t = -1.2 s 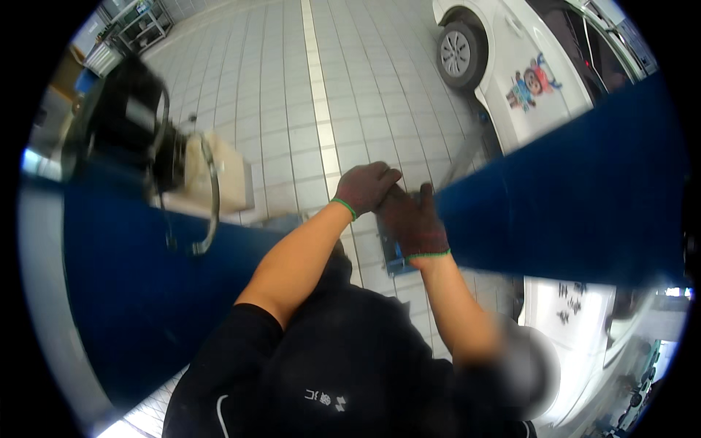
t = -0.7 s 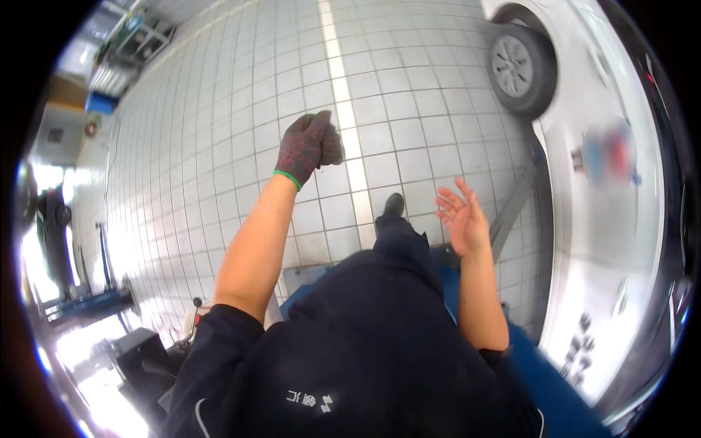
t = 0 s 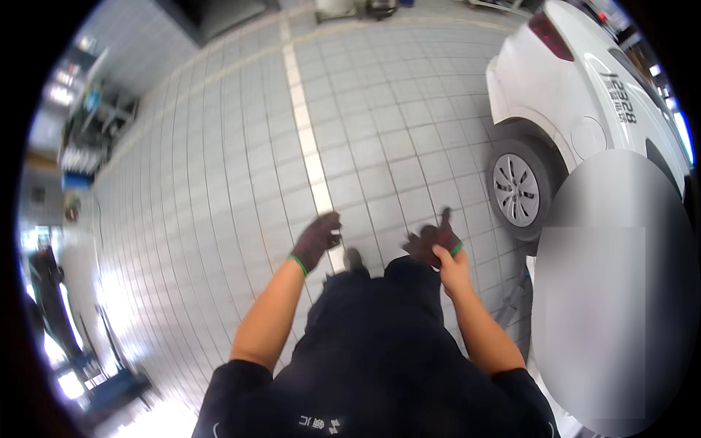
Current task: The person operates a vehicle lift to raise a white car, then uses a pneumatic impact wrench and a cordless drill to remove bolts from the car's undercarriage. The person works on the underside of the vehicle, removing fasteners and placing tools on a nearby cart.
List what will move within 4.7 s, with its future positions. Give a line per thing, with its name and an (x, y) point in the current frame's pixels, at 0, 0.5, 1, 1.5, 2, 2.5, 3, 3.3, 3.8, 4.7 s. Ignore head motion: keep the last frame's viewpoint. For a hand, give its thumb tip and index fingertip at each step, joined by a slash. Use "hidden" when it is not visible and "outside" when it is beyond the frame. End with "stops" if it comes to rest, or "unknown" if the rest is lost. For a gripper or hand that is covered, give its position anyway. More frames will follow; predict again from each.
dark work glove with green cuff: (432, 241) (427, 21) outside outside outside outside (569, 14) (574, 21) outside outside
dark work glove with green cuff: (315, 241) (404, 4) outside outside outside outside (568, 13) (574, 21) outside outside
left hand: (334, 216)/(340, 214) outside/(439, 13) outside outside outside outside outside outside outside outside
right hand: (436, 246)/(438, 234) (442, 25)/(431, 32) outside outside outside outside (571, 13)/(570, 16) (575, 21)/(574, 22) outside outside

